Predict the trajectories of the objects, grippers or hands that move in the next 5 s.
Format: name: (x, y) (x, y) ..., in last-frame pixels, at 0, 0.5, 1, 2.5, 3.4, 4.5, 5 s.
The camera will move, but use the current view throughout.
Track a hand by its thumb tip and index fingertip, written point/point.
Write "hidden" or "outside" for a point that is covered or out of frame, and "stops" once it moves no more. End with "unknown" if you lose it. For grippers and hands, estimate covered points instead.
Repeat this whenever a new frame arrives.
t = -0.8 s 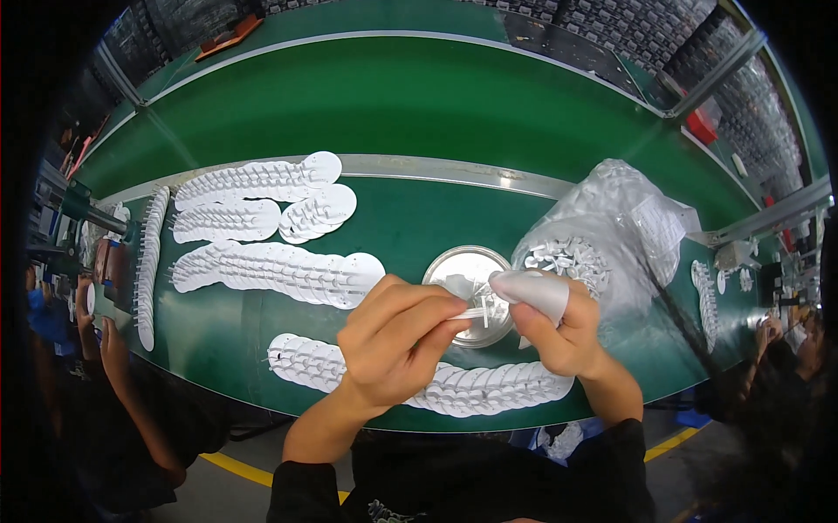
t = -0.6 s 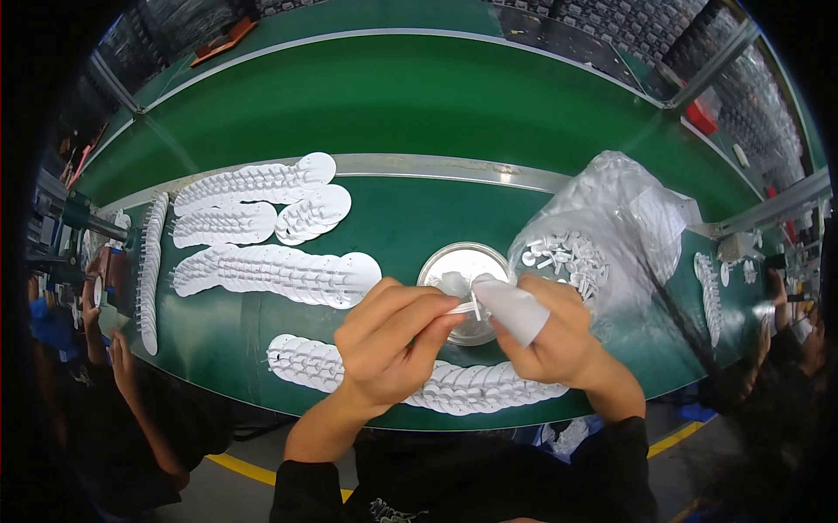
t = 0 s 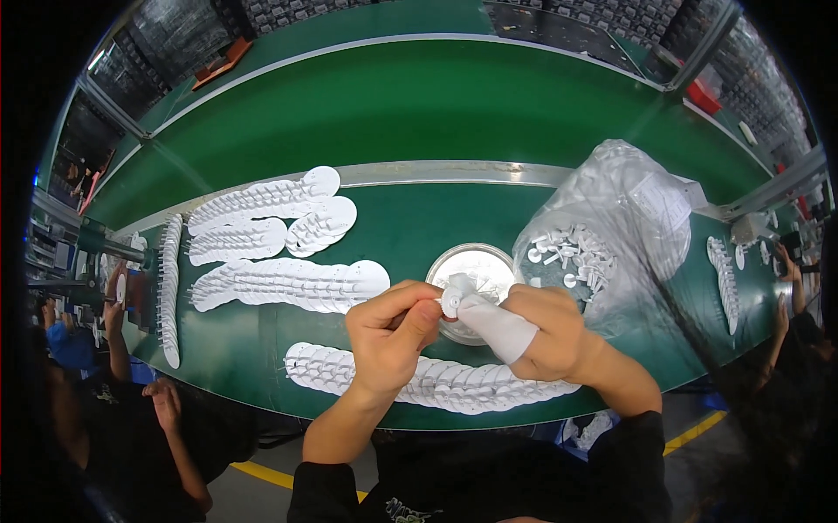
small white plastic disc with stem: (450, 303) (445, 308) (443, 317) (450, 330) (416, 302) (502, 352) (503, 362)
white wiping cloth: (499, 328) (495, 336) (501, 318) (486, 363) (513, 291) (538, 323) (535, 333)
left hand: (433, 305)/(441, 302) (430, 305)/(449, 302) (429, 306)/(452, 307) (440, 332)/(454, 327) (398, 314)/(397, 300) (485, 357)/(484, 346) (481, 364)/(487, 349)
right hand: (495, 327)/(466, 303) (493, 337)/(463, 310) (499, 331)/(474, 294) (496, 369)/(463, 343) (527, 310)/(501, 287) (541, 337)/(500, 329) (533, 350)/(497, 345)

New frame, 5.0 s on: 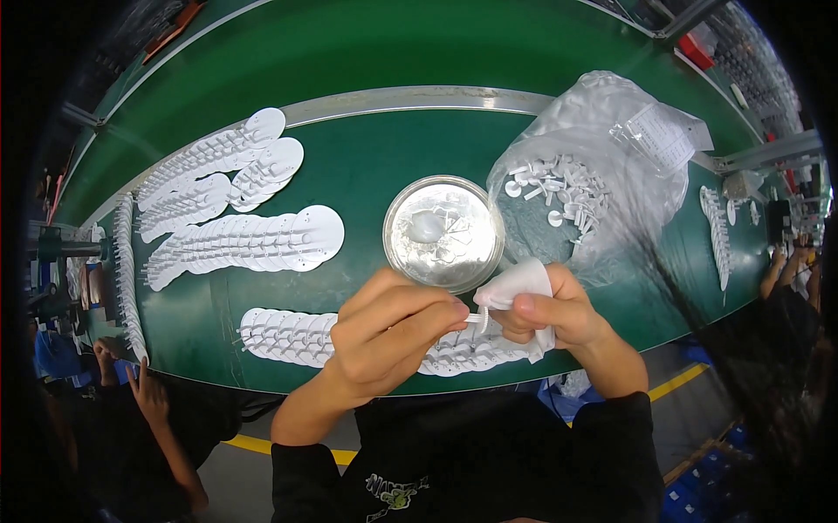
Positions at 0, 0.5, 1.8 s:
small white plastic disc with stem: (481, 319) (478, 322) (474, 337)
white wiping cloth: (519, 282) (515, 287) (512, 300)
left hand: (454, 321)/(460, 304) (461, 327)/(457, 306) (456, 330)/(447, 334)
right hand: (517, 304)/(473, 298) (515, 310)/(472, 302) (506, 327)/(473, 317)

